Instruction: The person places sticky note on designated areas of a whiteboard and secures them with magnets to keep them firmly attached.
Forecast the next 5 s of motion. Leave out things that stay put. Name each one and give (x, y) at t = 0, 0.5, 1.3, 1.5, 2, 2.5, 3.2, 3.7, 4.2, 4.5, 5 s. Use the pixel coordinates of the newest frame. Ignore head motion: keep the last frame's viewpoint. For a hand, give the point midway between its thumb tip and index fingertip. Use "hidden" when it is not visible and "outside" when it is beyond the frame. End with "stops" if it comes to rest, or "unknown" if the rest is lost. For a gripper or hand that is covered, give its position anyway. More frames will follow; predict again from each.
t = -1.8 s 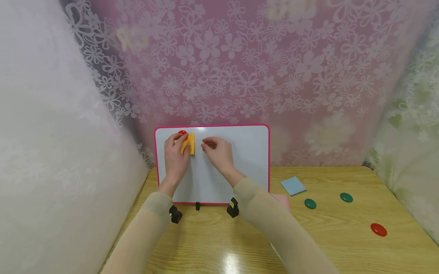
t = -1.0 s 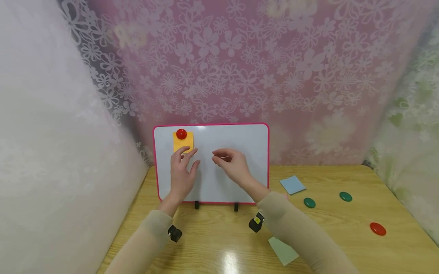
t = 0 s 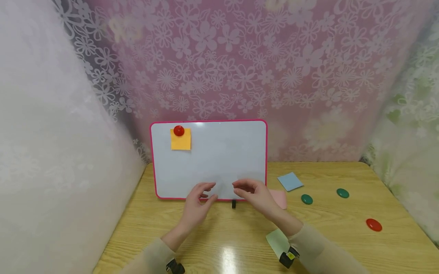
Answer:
left hand: (222, 190) (239, 209) (269, 236) (274, 239) (276, 239) (274, 241) (275, 239) (275, 240) (274, 239) (273, 236) (272, 233)
right hand: (238, 188) (252, 195) (300, 195) (305, 195) stops

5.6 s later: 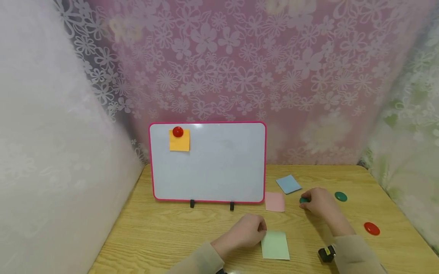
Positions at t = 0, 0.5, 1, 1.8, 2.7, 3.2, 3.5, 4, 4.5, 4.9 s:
light green sticky note: (275, 245) (268, 242) (266, 237) (259, 232) (249, 228) (244, 227) (240, 226) (235, 219) (230, 214) (226, 208)
round green magnet: (304, 201) (304, 201) (304, 201) (304, 201) (304, 200) (300, 199) (295, 197) (294, 194) (288, 193) (286, 192)
left hand: (269, 232) (267, 226) (264, 223) (261, 216) (251, 212) (245, 210) (240, 209) (234, 204) (229, 199) (225, 195)
right hand: (305, 200) (304, 201) (306, 199) (305, 200) (304, 200) (299, 198) (296, 196) (294, 191) (290, 191) (288, 190)

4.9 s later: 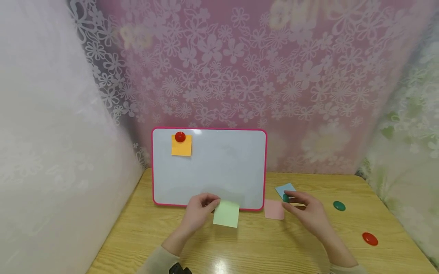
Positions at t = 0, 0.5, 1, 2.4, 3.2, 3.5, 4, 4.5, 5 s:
light green sticky note: (226, 213) (225, 205) (225, 198) (224, 188) (223, 184) (222, 181) (222, 178) (220, 176) (220, 175)
round green magnet: (286, 199) (281, 196) (271, 196) (262, 190) (258, 187) (256, 184) (250, 180) (245, 177) (243, 177)
left hand: (225, 200) (223, 193) (222, 187) (222, 177) (220, 174) (219, 171) (219, 168) stops
right hand: (287, 196) (282, 195) (272, 196) (264, 189) (261, 187) (259, 185) (253, 181) (247, 178) (244, 177)

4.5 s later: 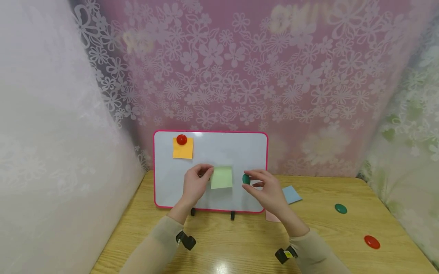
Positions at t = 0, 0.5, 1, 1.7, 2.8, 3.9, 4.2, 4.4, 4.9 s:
light green sticky note: (222, 178) (221, 177) (221, 176) (219, 172) (222, 162) stops
round green magnet: (246, 180) (244, 179) (241, 178) (237, 174) (234, 161) stops
left hand: (218, 168) (218, 168) (217, 166) (216, 163) (220, 153) stops
right hand: (248, 180) (245, 180) (243, 178) (239, 174) (235, 162) stops

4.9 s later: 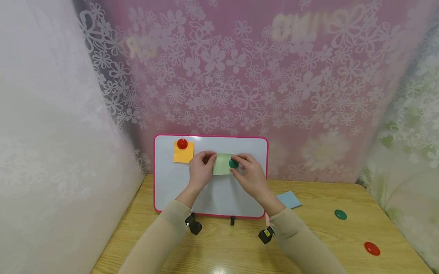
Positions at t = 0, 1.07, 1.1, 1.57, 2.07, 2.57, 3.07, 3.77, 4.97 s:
light green sticky note: (223, 164) (223, 164) (223, 164) (222, 165) (222, 164) (222, 162) (229, 154) (224, 157) (223, 159)
round green magnet: (233, 163) (232, 162) (232, 162) (232, 163) (233, 162) (232, 158) (224, 154) (232, 151) (230, 151)
right hand: (235, 164) (234, 163) (234, 163) (234, 163) (234, 162) (233, 159) (227, 155) (234, 152) (232, 150)

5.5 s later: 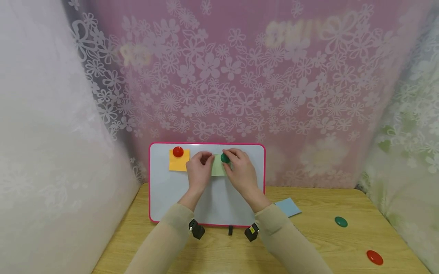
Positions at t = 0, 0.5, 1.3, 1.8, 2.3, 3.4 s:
left hand: (218, 154) (218, 155) (219, 154) (219, 154) (218, 155) (236, 194)
right hand: (227, 157) (226, 156) (226, 155) (226, 156) (227, 159) (250, 184)

